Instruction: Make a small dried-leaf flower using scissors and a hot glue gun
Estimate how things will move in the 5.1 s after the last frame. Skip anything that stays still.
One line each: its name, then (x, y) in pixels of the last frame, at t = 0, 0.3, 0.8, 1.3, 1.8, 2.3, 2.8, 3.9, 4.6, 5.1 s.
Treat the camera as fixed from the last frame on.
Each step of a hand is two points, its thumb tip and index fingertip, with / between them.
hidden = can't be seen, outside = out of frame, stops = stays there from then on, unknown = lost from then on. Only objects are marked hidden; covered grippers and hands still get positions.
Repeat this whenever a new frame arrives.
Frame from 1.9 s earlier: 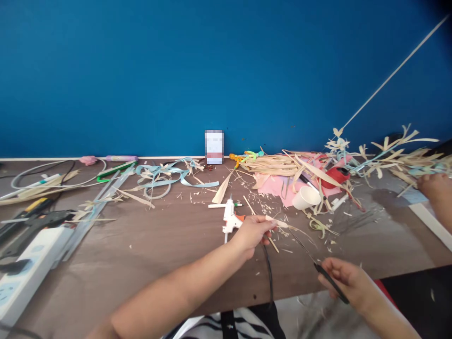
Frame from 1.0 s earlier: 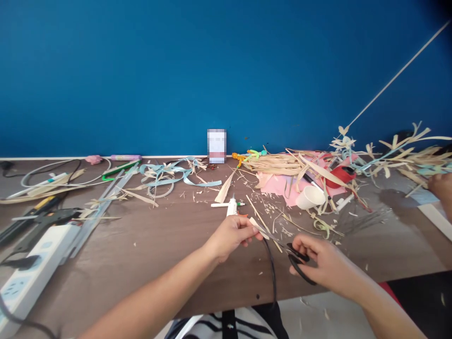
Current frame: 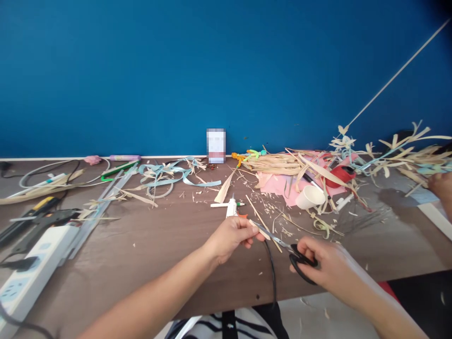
black-handled scissors: (290, 250) (288, 249) (296, 257) (295, 251) (289, 253) (295, 263) (302, 266) (294, 226) (274, 228) (277, 226)
small dried leaf piece: (257, 227) (260, 229) (270, 233) (264, 232) (262, 229) (258, 239) (263, 238) (268, 234) (260, 234) (260, 232)
left hand: (263, 228)/(263, 237) (267, 233)/(268, 240) (275, 232)/(274, 241) (271, 235)/(265, 236) (266, 227)/(262, 233) (260, 238)/(257, 244) (269, 238)/(264, 242) (270, 236)/(264, 236) (262, 231)/(256, 232) (263, 231)/(257, 230)
right hand: (296, 262)/(305, 263) (295, 264)/(304, 263) (295, 263)/(307, 265) (287, 254)/(294, 253) (282, 258)/(287, 254) (288, 272)/(298, 267) (295, 274)/(307, 271) (287, 240)/(293, 224) (264, 234)/(274, 224) (266, 235)/(277, 225)

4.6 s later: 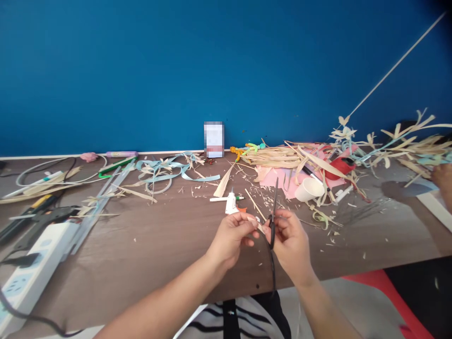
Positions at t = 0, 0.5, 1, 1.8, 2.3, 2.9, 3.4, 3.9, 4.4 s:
black-handled scissors: (273, 220) (277, 218) (270, 245) (271, 247) (270, 245) (271, 244) (277, 246) (272, 248) (272, 243)
small dried leaf piece: (259, 226) (260, 224) (247, 214) (250, 216) (249, 215) (250, 215) (251, 218) (254, 213) (257, 220)
left hand: (261, 223)/(255, 224) (262, 223)/(256, 222) (251, 213)/(246, 214) (255, 219)/(248, 217) (255, 217)/(248, 217) (256, 217)/(249, 217) (256, 218)/(251, 213) (249, 214)/(247, 213) (262, 227)/(257, 229)
right hand: (263, 226)/(273, 216) (265, 227)/(276, 217) (274, 264)/(268, 244) (275, 262)/(268, 244) (272, 261)/(268, 244) (270, 258)/(268, 244) (271, 253)/(271, 241) (269, 254)/(266, 243) (269, 254)/(267, 240)

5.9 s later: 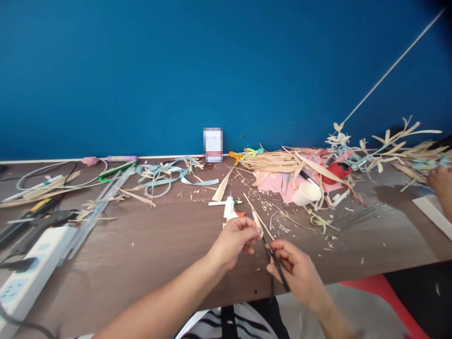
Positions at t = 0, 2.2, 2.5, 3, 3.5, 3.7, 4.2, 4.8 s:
black-handled scissors: (272, 253) (299, 230) stops
small dried leaf piece: (257, 222) (257, 234) (239, 225) (234, 227) (219, 236) (223, 226) (221, 228) (219, 230)
thin wooden stick: (261, 220) (257, 208) (233, 212) (218, 215) (271, 205) (240, 188) (210, 232) (289, 156)
left hand: (264, 230)/(257, 233) (250, 249)/(241, 224) (240, 236)/(236, 231) (237, 230)/(236, 234) (225, 234)/(224, 242) (225, 228)/(223, 237) (234, 240)/(234, 245) (226, 231)/(225, 238)
right hand: (266, 264)/(266, 251) (267, 225)/(267, 231) (248, 224)/(246, 231) (235, 223)/(243, 235) (261, 201)/(269, 211) (255, 193)/(259, 206) (227, 230)/(237, 245) (270, 187)/(273, 206)

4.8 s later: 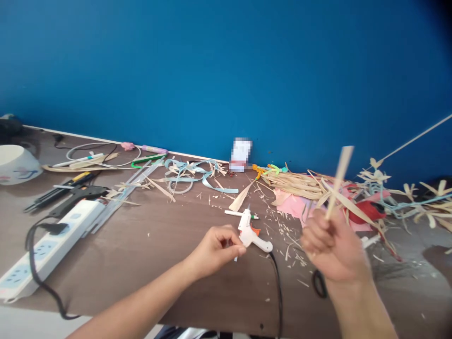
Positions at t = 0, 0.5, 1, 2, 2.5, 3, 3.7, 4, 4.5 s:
small dried leaf piece: (244, 245) (256, 234) (262, 234) (254, 235) (253, 226) (254, 224) (252, 222) (248, 223) (237, 214)
thin wooden stick: (338, 186) (257, 216) (266, 204) (243, 221) (338, 172) (299, 189) (260, 206) (255, 221) (275, 226)
left hand: (251, 248)/(248, 255) (259, 245)/(258, 236) (262, 237)/(256, 238) (255, 238)/(254, 241) (252, 232)/(251, 236) (251, 234)/(253, 234) (249, 230)/(249, 229) (248, 225)/(246, 228) (241, 215)/(239, 219)
right hand: (309, 214)/(308, 235) (255, 238)/(257, 242) (265, 225)/(264, 225) (257, 229)/(265, 251) (312, 203)/(316, 222) unknown

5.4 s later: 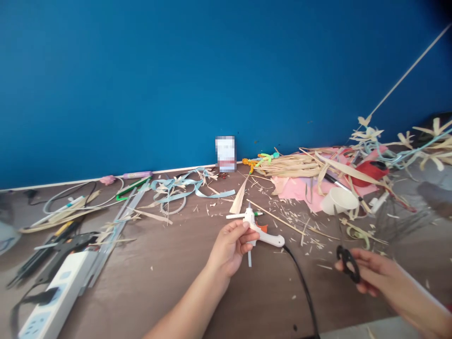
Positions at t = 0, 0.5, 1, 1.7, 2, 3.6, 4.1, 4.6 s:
black-handled scissors: (345, 254) (297, 270) (297, 272) (298, 272) (299, 271) (310, 268) (300, 269) (294, 268)
small dried leaf piece: (250, 223) (259, 236) (261, 240) (260, 241) (259, 240) (278, 235) (263, 231) (260, 230)
left hand: (250, 222)/(249, 226) (256, 232)/(256, 237) (260, 235)/(258, 240) (261, 238)/(257, 241) (260, 238)/(256, 241) (281, 234)/(274, 237) (264, 226)/(259, 233) (262, 229)/(256, 233)
right hand: (346, 260)/(339, 259) (301, 290)/(300, 274) (299, 290)/(302, 277) (300, 291)/(307, 280) (298, 288)/(308, 280) (307, 284)/(322, 285) (296, 278)/(305, 280) (293, 280)/(298, 287)

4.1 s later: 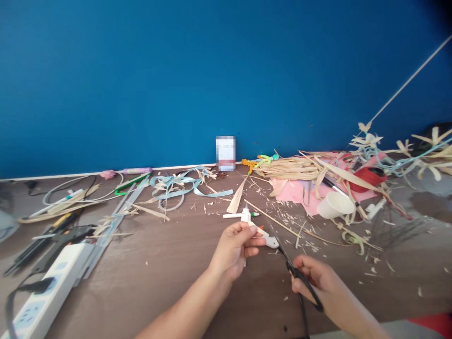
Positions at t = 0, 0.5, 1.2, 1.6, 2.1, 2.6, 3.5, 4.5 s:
small dried leaf piece: (258, 231) (255, 229) (257, 235) (262, 237) (267, 240) (268, 239) (256, 235) (250, 242)
left hand: (259, 226)/(254, 233) (257, 229)/(251, 233) (259, 235)/(259, 234) (264, 235)/(261, 237) (270, 240)/(266, 244) (271, 241)/(267, 245) (259, 240)/(256, 244) (259, 248)/(254, 246)
right hand: (288, 279)/(297, 281) (285, 280)/(290, 287) (284, 283)/(292, 284) (283, 287)/(292, 286) (282, 284)/(289, 284) (281, 281)/(292, 284) (288, 286)/(297, 285) (307, 288)/(315, 283)

